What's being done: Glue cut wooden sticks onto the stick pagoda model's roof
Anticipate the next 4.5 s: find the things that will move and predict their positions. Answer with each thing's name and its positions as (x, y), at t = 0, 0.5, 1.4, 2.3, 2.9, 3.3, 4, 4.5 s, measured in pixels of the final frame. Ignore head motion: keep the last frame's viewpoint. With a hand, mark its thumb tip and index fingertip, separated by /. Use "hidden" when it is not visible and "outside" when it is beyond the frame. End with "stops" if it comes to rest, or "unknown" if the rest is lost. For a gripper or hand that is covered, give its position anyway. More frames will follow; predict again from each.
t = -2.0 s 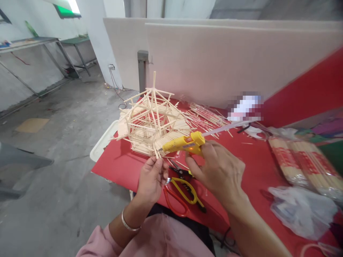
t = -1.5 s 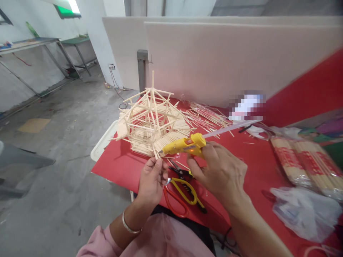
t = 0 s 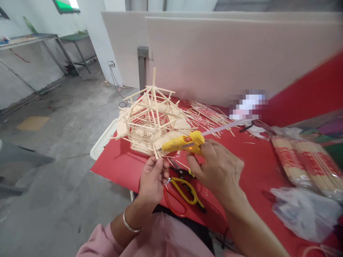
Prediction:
yellow hot glue gun: (186, 142) (186, 142) (254, 168) (273, 180) (275, 184) (252, 182) stops
short wooden stick piece: (159, 155) (160, 154) (162, 158) (164, 162) (156, 156) (156, 158) hidden hidden
left hand: (164, 157)/(159, 162) (164, 157)/(159, 162) (163, 155)/(159, 161) (163, 164)/(154, 163) (154, 159)/(158, 151) (152, 161)/(152, 159) (151, 161)/(154, 159) (149, 160)/(152, 158)
right hand: (195, 149)/(198, 147) (193, 149)/(195, 144) (232, 171)/(257, 186) (253, 180)/(273, 195) (249, 182)/(266, 196) (232, 175)/(238, 177) (163, 156)/(164, 142) (163, 156)/(164, 139)

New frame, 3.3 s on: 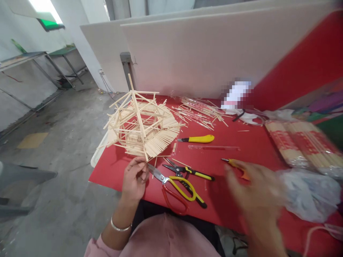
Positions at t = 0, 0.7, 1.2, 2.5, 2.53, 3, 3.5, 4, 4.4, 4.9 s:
left hand: (144, 164)/(144, 161) (143, 164)/(146, 162) (141, 163)/(145, 161) (143, 164)/(146, 161) (143, 164)/(146, 161) (143, 164)/(146, 161) (143, 165)/(145, 162) (144, 165)/(147, 163) (156, 170)/(153, 178) (183, 193)/(193, 184)
right hand: (224, 166)/(230, 168) (153, 158)/(149, 144) (153, 157)/(148, 142) (153, 157)/(150, 144) (153, 157)/(150, 144) (153, 157)/(151, 144) (153, 157)/(150, 144) (169, 166)/(169, 158) (188, 172)/(186, 169) (190, 189)/(183, 188)

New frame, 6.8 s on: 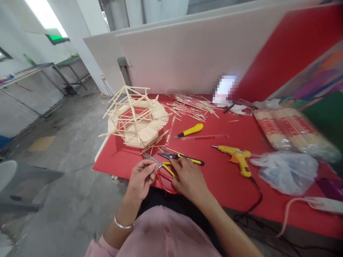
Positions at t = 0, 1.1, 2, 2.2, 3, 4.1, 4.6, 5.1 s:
scissors with red and yellow handles: (163, 171) (175, 182) (171, 185) (171, 185) (172, 186) (171, 186) (171, 185) (168, 180)
left hand: (155, 165)/(152, 164) (153, 166)/(151, 165) (158, 169)/(155, 169) (158, 169)/(155, 169) (161, 168)/(158, 169) (159, 167)/(158, 170) (160, 167)/(157, 170) (151, 162)/(151, 167)
right hand: (178, 175)/(171, 160) (169, 192)/(176, 170) (166, 193)/(167, 176) (165, 193)/(166, 176) (165, 191)/(168, 178) (165, 191)/(169, 176) (165, 191)/(169, 176) (168, 184)/(170, 173)

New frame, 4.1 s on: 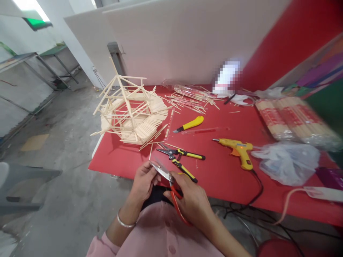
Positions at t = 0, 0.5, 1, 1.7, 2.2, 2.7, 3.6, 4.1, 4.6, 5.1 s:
yellow hot glue gun: (240, 149) (240, 149) (240, 149) (240, 149) (240, 149) (238, 146) (165, 116) (156, 116) stops
scissors with red and yellow handles: (171, 183) (171, 183) (168, 176) (165, 167) stops
short wooden stick piece: (153, 165) (152, 165) (150, 160) (156, 165) (160, 160) (146, 154) (144, 144) (143, 142) stops
left hand: (159, 166)/(157, 168) (159, 165)/(157, 168) (150, 161)/(150, 166) (155, 164)/(156, 170) (160, 161)/(157, 163) (146, 157)/(145, 157) (144, 146)/(144, 149) (142, 144)/(142, 148) (142, 142)/(142, 147) (142, 141)/(142, 146)
right hand: (166, 189)/(169, 173) (165, 190)/(169, 173) (168, 181)/(170, 169) (162, 166)/(158, 168) (212, 154)/(210, 145) (234, 152)/(244, 158) (166, 125)/(175, 114) (165, 123)/(167, 114) stops

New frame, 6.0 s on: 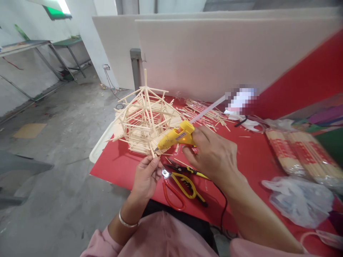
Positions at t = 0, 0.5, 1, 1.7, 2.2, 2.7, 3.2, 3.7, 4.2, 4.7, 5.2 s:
yellow hot glue gun: (180, 135) (180, 135) (184, 139) (233, 156) (243, 177) stops
short wooden stick piece: (158, 156) (159, 156) (159, 157) (160, 158) (162, 161) (160, 165) (158, 165) (156, 156) (154, 153) stops
left hand: (160, 157)/(156, 162) (159, 157)/(155, 162) (160, 158)/(156, 162) (160, 160)/(157, 162) (164, 165)/(164, 166) (161, 166)/(162, 171) (158, 171)/(164, 169) (150, 161)/(145, 151) (153, 160)/(151, 148) (153, 159)/(153, 149) (154, 159)/(154, 149)
right hand: (187, 141)/(189, 133) (188, 141)/(190, 132) (193, 145)/(194, 137) (225, 164)/(239, 170) (197, 176)/(195, 174) (168, 172)/(163, 168) (163, 169)/(159, 165) (162, 159)/(159, 156) (160, 158)/(157, 153) (160, 158)/(156, 152) (161, 157)/(161, 152)

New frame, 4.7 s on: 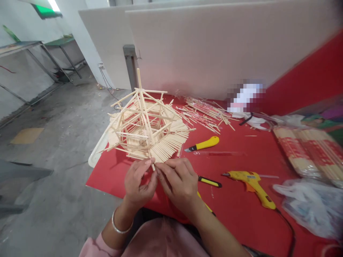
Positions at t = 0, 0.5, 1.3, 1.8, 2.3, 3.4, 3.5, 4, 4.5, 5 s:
left hand: (153, 170)/(152, 161) (154, 170)/(153, 161) (153, 170)/(152, 162) (153, 170)/(151, 162) (152, 171)/(150, 162) (150, 171)/(146, 162) (149, 171)/(144, 162) (156, 184)/(157, 183) (162, 183)/(150, 160) (163, 185)/(147, 161)
right hand: (160, 169)/(156, 163) (161, 169)/(162, 164) (160, 168)/(160, 163) (160, 167)/(158, 164) (160, 167)/(158, 165) (162, 172)/(162, 175) (163, 173)/(164, 176) (174, 197)/(175, 200) (176, 196)/(171, 187) (161, 170)/(158, 163)

